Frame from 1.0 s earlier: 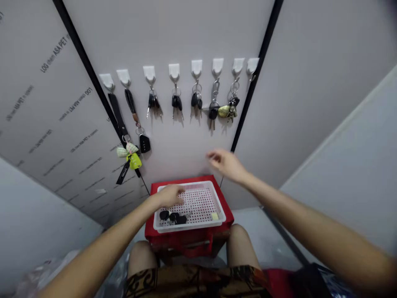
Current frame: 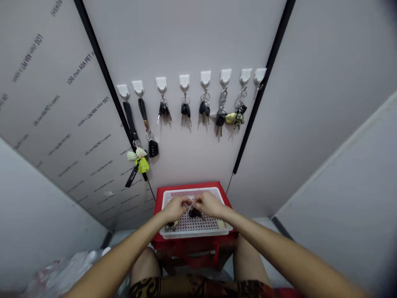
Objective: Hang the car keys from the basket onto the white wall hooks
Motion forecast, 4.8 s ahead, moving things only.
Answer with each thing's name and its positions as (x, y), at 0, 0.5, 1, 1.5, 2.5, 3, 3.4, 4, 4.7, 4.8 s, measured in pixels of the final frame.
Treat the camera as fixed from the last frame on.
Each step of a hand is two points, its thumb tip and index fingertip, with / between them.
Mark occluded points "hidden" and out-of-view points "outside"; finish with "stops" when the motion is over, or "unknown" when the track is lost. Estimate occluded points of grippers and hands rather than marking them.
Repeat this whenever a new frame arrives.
black strap keychain with green bow charm: (138, 154) (138, 154) (138, 154) (138, 154) (130, 129) (133, 150) (97, 109) (151, 168) (190, 218) (190, 215)
black car fob with leather strap: (152, 143) (152, 143) (152, 143) (152, 143) (150, 141) (135, 132) (116, 112) (166, 174) (195, 203) (195, 201)
bunch of black and silver keys: (164, 109) (164, 109) (164, 109) (164, 109) (161, 109) (158, 99) (161, 101) (160, 103) (188, 180) (194, 192)
pair of black car keys: (194, 211) (255, 115) (258, 101) (251, 105) stops
left hand: (187, 208)/(193, 205) (255, 123)/(261, 110) (266, 107)/(266, 98) (205, 166)/(202, 156) (145, 128)/(119, 116) (122, 101)/(126, 102) (104, 70)/(107, 75) (160, 141)/(160, 142) (179, 214)/(184, 201) (177, 202)/(179, 200)
right hand: (196, 205)/(193, 210) (263, 104)/(261, 107) (266, 85)/(264, 88) (217, 174)/(207, 166) (161, 114)/(165, 108) (159, 101)/(161, 105) (163, 94)/(166, 102) (156, 89)/(158, 94) (183, 173)/(184, 178) (194, 180)/(192, 183)

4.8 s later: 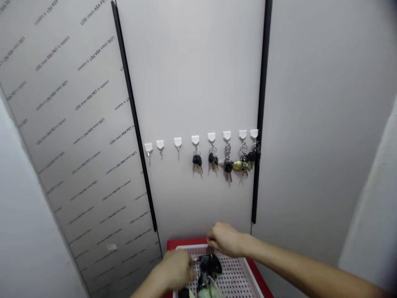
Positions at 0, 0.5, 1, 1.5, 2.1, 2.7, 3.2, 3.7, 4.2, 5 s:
bunch of black and silver keys: (211, 251) (240, 283) stops
black-headed keys on small ring: (197, 161) (198, 157) (196, 156) (213, 168) (234, 264) stops
black-headed keys on large ring: (213, 158) (216, 154) (207, 155) (217, 249) hidden hidden hidden hidden (220, 278) (220, 278)
keys with silver clip: (228, 164) (228, 164) (228, 164) (228, 164) (233, 164) (235, 131) (224, 262) hidden hidden hidden
keys with gold charm: (241, 165) (241, 165) (241, 165) (241, 165) (248, 162) (254, 134) (246, 190) (238, 250) outside outside
pair of black car keys: (254, 156) (254, 156) (254, 156) (254, 156) (254, 156) (254, 156) (254, 156) (268, 137) (246, 158) (227, 275)
left hand: (194, 266)/(196, 262) (199, 159)/(199, 160) (195, 151)/(195, 152) (211, 162)/(211, 167) (236, 172)/(227, 165) (238, 132)/(236, 130) (218, 265)/(220, 253) (205, 268)/(204, 261) (189, 267)/(189, 262) (186, 190)/(194, 214)
right hand: (211, 235)/(209, 239) (219, 153)/(216, 154) (208, 150)/(205, 154) (220, 237)/(217, 242) (248, 161)/(247, 155) (252, 125)/(243, 124) (236, 225)/(226, 225) (265, 140)/(263, 141) (252, 160)/(250, 157) (213, 184)/(215, 209)

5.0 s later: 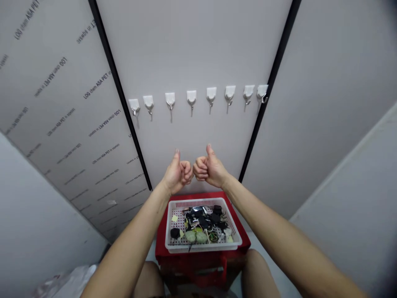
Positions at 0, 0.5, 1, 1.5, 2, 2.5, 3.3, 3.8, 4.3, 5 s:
black strap keychain with green bow charm: (195, 237) (195, 237) (194, 222) (194, 219) (181, 215) (151, 176) (137, 155) (145, 163) stops
left hand: (178, 149)/(185, 172) (183, 173)/(185, 191) (188, 213)/(187, 215) (186, 196)/(182, 190) (183, 188)/(178, 183) (156, 144)/(157, 142) (134, 125)/(134, 128) (164, 185)/(164, 179) (184, 219)/(189, 214) (191, 210)/(190, 207)
right hand: (208, 144)/(208, 167) (196, 170)/(199, 190) (201, 222)/(196, 225) (201, 212)/(192, 209) (183, 178)/(182, 176) (159, 131)/(154, 130) (134, 117)/(130, 117) (190, 197)/(187, 197) (198, 220)/(198, 214) (193, 202)/(191, 205)

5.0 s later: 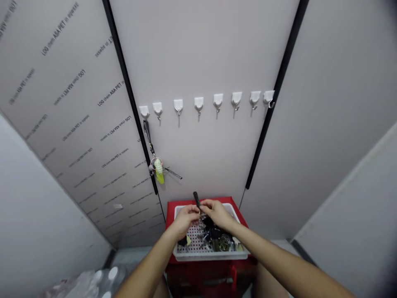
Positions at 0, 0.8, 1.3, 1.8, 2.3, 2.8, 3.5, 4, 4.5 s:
black car fob with leather strap: (203, 214) (170, 147) (172, 152) (166, 156) stops
keys with silver clip: (205, 234) (205, 234) (205, 234) (205, 234) (206, 227) (199, 217) (184, 148) (178, 132) (181, 141)
left hand: (199, 216)/(198, 213) (166, 133)/(167, 131) (165, 139)/(165, 135) (195, 212)/(197, 201) (195, 225)/(197, 224) (196, 212)/(199, 208) (181, 149)/(180, 143) (177, 132)/(178, 127) (190, 195)/(191, 187)
right hand: (201, 207)/(199, 211) (160, 127)/(162, 123) (162, 130)/(163, 130) (216, 227)/(211, 221) (213, 210)/(213, 215) (203, 215)/(199, 213) (182, 137)/(183, 145) (177, 122)/(177, 127) (207, 200)/(207, 204)

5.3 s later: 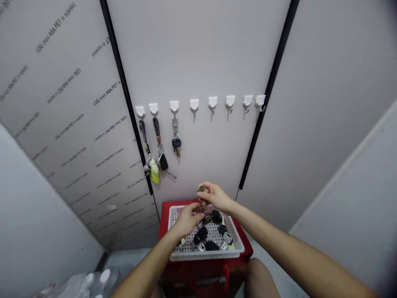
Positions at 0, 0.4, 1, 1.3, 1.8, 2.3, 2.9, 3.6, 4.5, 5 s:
black-headed keys on small ring: (216, 218) (216, 218) (216, 218) (216, 218) (216, 218) (216, 218) (216, 218) (216, 218) (216, 213) (222, 201)
black-headed keys on large ring: (200, 236) (200, 236) (200, 236) (200, 236) (200, 236) (201, 234) (198, 206) (214, 120) (212, 126) (212, 126)
keys with gold charm: (202, 199) (198, 198) (197, 142) (198, 131) (194, 137) stops
left hand: (203, 214)/(206, 209) (196, 187)/(197, 190) (196, 134)/(197, 128) (195, 129)/(197, 120) (195, 204)/(197, 196) (194, 236)/(200, 231) (200, 196)/(204, 190) (214, 128)/(215, 119) (220, 232)/(223, 222) unknown
right hand: (197, 193)/(199, 191) (207, 176)/(208, 174) (202, 126)/(202, 131) (197, 116)/(196, 118) (209, 197)/(205, 196) (204, 244)/(207, 241) (204, 202)/(203, 205) (219, 110)/(218, 113) (218, 219)/(216, 217) (226, 198)/(218, 191)

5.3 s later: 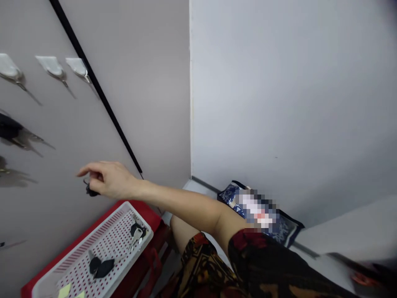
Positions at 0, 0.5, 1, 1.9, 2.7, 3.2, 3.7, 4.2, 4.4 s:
bunch of black and silver keys: (137, 233) (137, 233) (137, 233) (134, 232) (92, 199) (64, 131) (51, 91) (54, 102) (54, 102)
black-headed keys on small ring: (91, 190) (43, 117) (42, 112) stops
right hand: (91, 180)/(73, 179) (25, 95)/(9, 89) (34, 91)/(22, 86) (127, 226)/(128, 227) (92, 188)/(86, 190) (53, 117)/(57, 114) (50, 75)/(47, 73) (72, 145)/(65, 144) (87, 265)/(85, 268)

